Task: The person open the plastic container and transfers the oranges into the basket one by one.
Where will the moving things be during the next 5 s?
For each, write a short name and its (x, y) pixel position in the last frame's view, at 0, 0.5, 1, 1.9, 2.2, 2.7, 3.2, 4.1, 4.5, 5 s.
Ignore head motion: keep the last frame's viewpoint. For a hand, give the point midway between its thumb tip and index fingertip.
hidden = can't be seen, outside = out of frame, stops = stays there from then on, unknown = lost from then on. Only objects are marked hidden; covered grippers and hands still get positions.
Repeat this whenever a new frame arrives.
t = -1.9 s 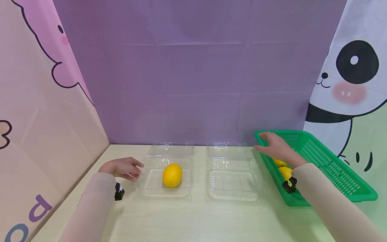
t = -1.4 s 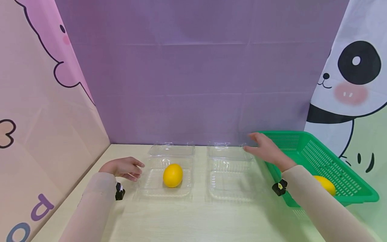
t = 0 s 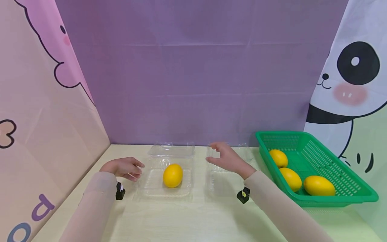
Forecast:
right hand: (202, 151) (190, 157) (182, 160) (172, 166) (169, 166) (166, 169) (165, 171) (165, 172) (165, 172) (165, 168)

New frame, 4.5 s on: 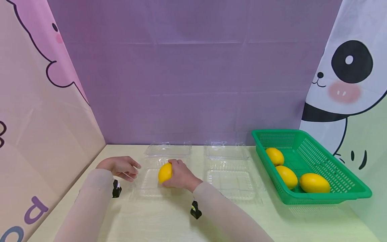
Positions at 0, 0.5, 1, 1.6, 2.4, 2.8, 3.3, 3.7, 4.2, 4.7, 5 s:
yellow citrus fruit: (167, 173) (167, 170) (168, 169) (170, 167) (179, 163) (187, 159) (202, 154) (215, 148) (229, 146) (242, 142) (249, 141)
right hand: (161, 172) (162, 168) (163, 167) (165, 165) (173, 161) (182, 157) (196, 153) (209, 148) (222, 145) (235, 142) (241, 140)

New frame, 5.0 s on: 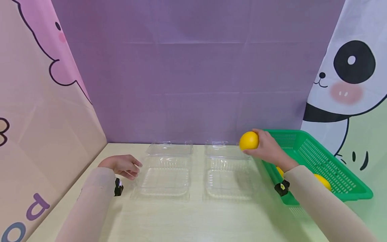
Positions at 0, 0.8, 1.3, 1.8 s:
yellow citrus fruit: (249, 141) (264, 139) (272, 140) (277, 141)
right hand: (242, 140) (255, 137) (264, 138) (269, 139)

